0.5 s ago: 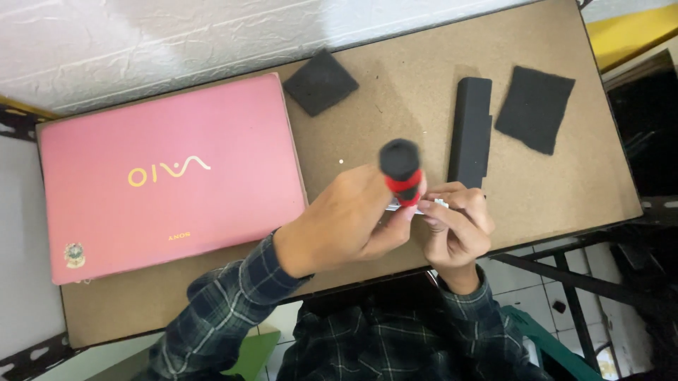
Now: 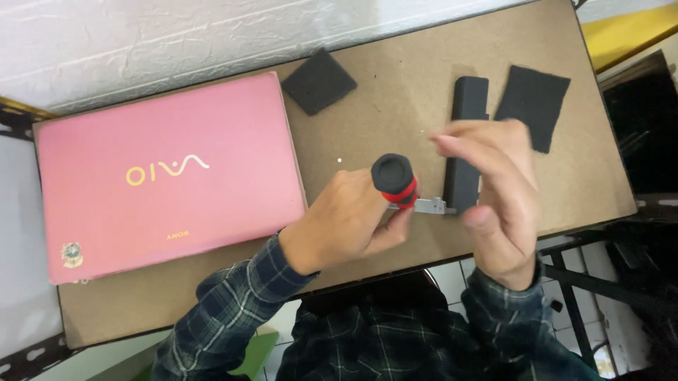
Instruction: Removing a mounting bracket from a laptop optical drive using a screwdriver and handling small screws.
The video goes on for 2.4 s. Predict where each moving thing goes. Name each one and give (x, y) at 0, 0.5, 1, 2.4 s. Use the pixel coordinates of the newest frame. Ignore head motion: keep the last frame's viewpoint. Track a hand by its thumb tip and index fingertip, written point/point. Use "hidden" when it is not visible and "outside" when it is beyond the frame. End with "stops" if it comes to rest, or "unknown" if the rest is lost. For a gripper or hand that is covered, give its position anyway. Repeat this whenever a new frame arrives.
red and black screwdriver: (395, 181) (406, 186) (414, 184) (421, 184)
optical drive with metal bracket: (417, 205) (399, 207) (392, 203) hidden
left hand: (406, 205)/(412, 196) (426, 217)/(406, 190) (418, 206)/(402, 185) (420, 201)/(413, 189)
right hand: (476, 213)/(438, 143) (417, 203)/(390, 184) (425, 211)/(389, 182) (445, 200)/(387, 179)

